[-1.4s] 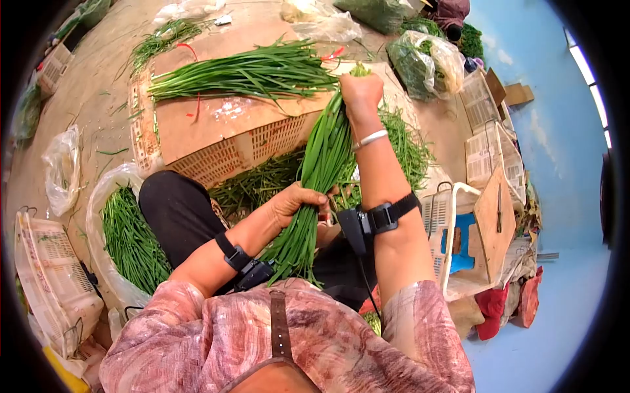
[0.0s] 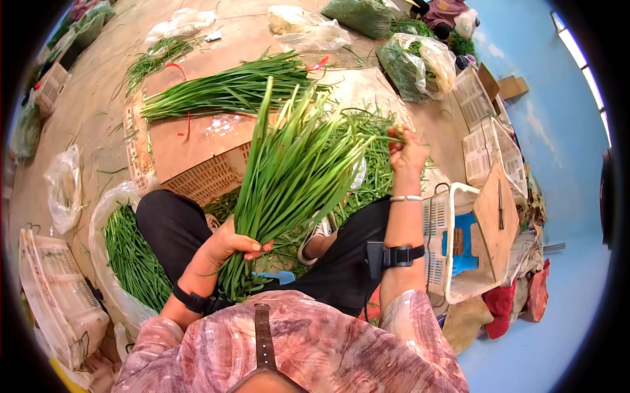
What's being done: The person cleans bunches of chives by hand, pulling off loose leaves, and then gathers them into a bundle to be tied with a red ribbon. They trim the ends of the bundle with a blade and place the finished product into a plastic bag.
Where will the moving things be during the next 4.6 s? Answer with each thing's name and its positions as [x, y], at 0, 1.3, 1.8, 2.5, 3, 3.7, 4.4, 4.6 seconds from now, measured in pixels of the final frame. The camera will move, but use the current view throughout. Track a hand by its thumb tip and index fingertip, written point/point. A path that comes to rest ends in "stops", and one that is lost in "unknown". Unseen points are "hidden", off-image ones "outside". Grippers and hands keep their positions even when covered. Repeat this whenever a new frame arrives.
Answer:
bunch of green chives: [281, 182] [252, 192] [210, 212] [213, 234] [225, 245] [216, 222] [207, 215] [206, 213]
left hand: [259, 247]/[273, 227] [198, 253]/[217, 223] [154, 275]/[169, 240] [168, 288]/[178, 263] [179, 290]/[190, 274] [183, 273]/[190, 246] [182, 265]/[186, 245] [182, 267]/[188, 244]
right hand: [404, 127]/[399, 123] [344, 154]/[336, 161] [291, 179]/[287, 186] [280, 184]/[273, 188] [278, 171]/[268, 171] [265, 169]/[259, 155] [308, 144]/[305, 132] [253, 171]/[249, 163]

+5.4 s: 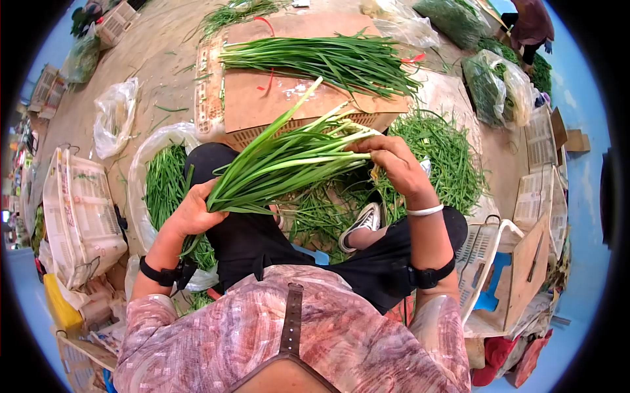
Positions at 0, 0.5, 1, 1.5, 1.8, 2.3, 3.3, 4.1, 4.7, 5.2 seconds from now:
bunch of green chives: [271, 169] [274, 169] [277, 167] [276, 169] [283, 177] [279, 176] [237, 180] [225, 191] [239, 187] [217, 176]
left hand: [226, 207]/[237, 182] [226, 209]/[234, 186] [229, 207]/[235, 181] [224, 212]/[233, 187] [228, 209]/[241, 187] [227, 209]/[237, 187] [195, 199]/[211, 182] [192, 208]/[206, 187] [197, 211]/[188, 178] [194, 187]/[172, 159]
right hand: [374, 153]/[356, 143] [380, 185]/[352, 158] [361, 188]/[357, 182] [437, 155]/[437, 152] [346, 148]/[343, 146] [373, 132]/[365, 131] [416, 144]/[417, 135] [285, 163]/[281, 157] [328, 154]/[326, 151] [304, 195]/[289, 184]

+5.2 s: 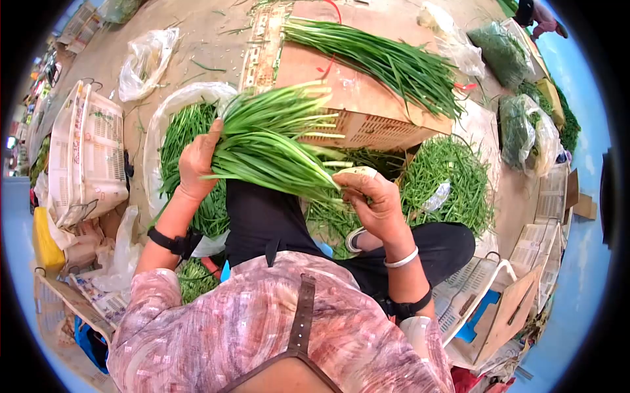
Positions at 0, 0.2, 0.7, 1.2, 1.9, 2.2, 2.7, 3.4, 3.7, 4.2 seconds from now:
bunch of green chives: [264, 145] [265, 142] [268, 143] [274, 139] [288, 139] [291, 142] [302, 150] [290, 150] [282, 147] [276, 143]
left hand: [230, 150]/[217, 114] [232, 155]/[230, 122] [233, 157]/[230, 123] [241, 152]/[235, 123] [249, 154]/[246, 120] [249, 150]/[257, 119] [260, 148]/[282, 128] [248, 154]/[256, 129] [250, 151]/[254, 121] [240, 149]/[229, 117]
right hand: [349, 188]/[341, 174] [360, 200]/[353, 190] [425, 171]/[428, 159] [317, 123]/[315, 119] [363, 129]/[368, 124] [343, 130]/[349, 124] [355, 123]/[359, 120] [484, 159]/[491, 152] [337, 171]/[335, 150] [389, 166]/[380, 169]

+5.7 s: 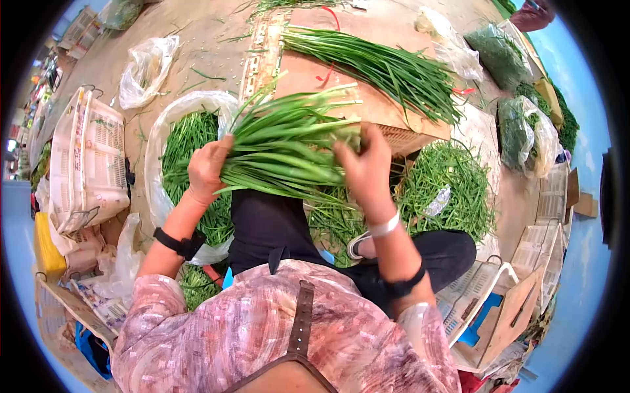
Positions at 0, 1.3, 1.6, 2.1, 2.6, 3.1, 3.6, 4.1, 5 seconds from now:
bunch of green chives: [279, 145] [273, 176] [275, 175] [274, 174] [271, 180] [265, 153] [205, 139] [194, 186] [214, 198]
left hand: [241, 160]/[229, 130] [237, 160]/[241, 139] [235, 158]/[238, 138] [235, 159]/[239, 139] [233, 164]/[236, 141] [220, 156]/[223, 124] [200, 180]/[209, 177] [199, 214]/[219, 206] [211, 244]/[224, 239]
right hand: [340, 148]/[348, 132] [339, 163]/[336, 158] [409, 180]/[404, 182] [350, 170]/[347, 170] [414, 154]/[417, 142] [426, 96]/[418, 91] [459, 160]/[452, 157] [309, 168]/[317, 158] [362, 130]/[357, 131]

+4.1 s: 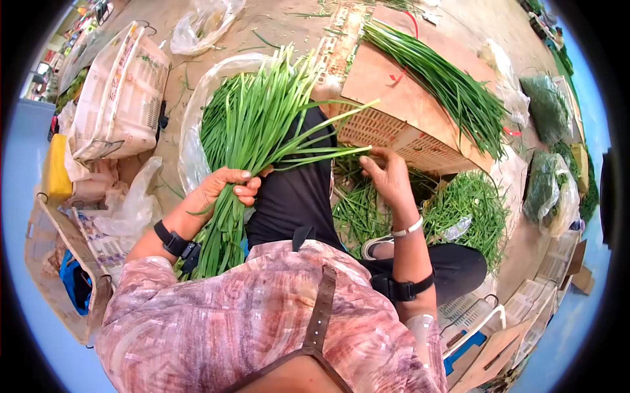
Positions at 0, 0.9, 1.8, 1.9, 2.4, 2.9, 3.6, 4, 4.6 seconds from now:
bunch of green chives: [248, 142] [269, 160] [275, 160] [276, 159] [280, 159] [289, 165] [295, 163] stops
left hand: [247, 171]/[266, 170] [254, 206]/[267, 204] [261, 210]/[276, 199] [261, 210]/[276, 198] [271, 214]/[284, 200] [269, 206]/[288, 195] [276, 193]/[286, 197] [274, 195]/[288, 192] [271, 195]/[285, 196]
right hand: [366, 159]/[373, 152] [424, 139]/[419, 138] [439, 135]/[441, 131] [466, 158]/[470, 156] [337, 113]/[338, 110] [464, 183]/[475, 176] [405, 154]/[409, 144] [421, 150]/[425, 135] [455, 126]/[450, 131]

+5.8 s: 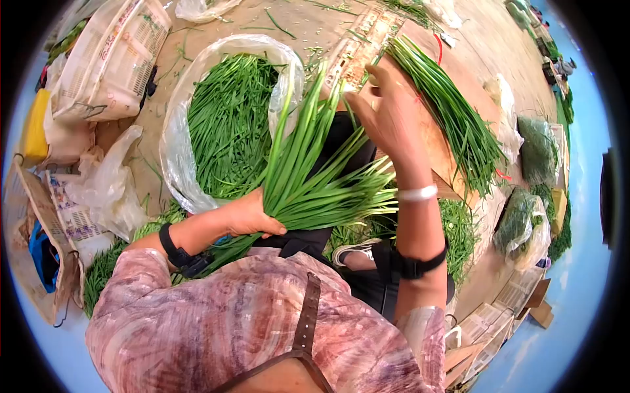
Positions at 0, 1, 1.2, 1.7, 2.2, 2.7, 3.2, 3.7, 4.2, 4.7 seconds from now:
bunch of green chives: [300, 192] [317, 191] [316, 189] [293, 185] [317, 187] [335, 211] [320, 223] [305, 221] [319, 212] [324, 239]
left hand: [287, 228]/[299, 203] [285, 228]/[295, 209] [285, 226]/[294, 211] [269, 213]/[286, 203] [291, 239]/[297, 210] [285, 241]/[282, 216] [286, 261]/[298, 252] [264, 230]/[266, 218] [316, 116]/[321, 110] [341, 219]/[351, 174]
right hand: [355, 96]/[374, 73] [411, 172]/[410, 155] [425, 154]/[428, 143] [379, 242]/[376, 243] [414, 193]/[382, 152] [423, 198]/[401, 161] [407, 183]/[392, 154] [380, 166]/[372, 153] [386, 164]/[382, 151] [349, 154]/[369, 137]

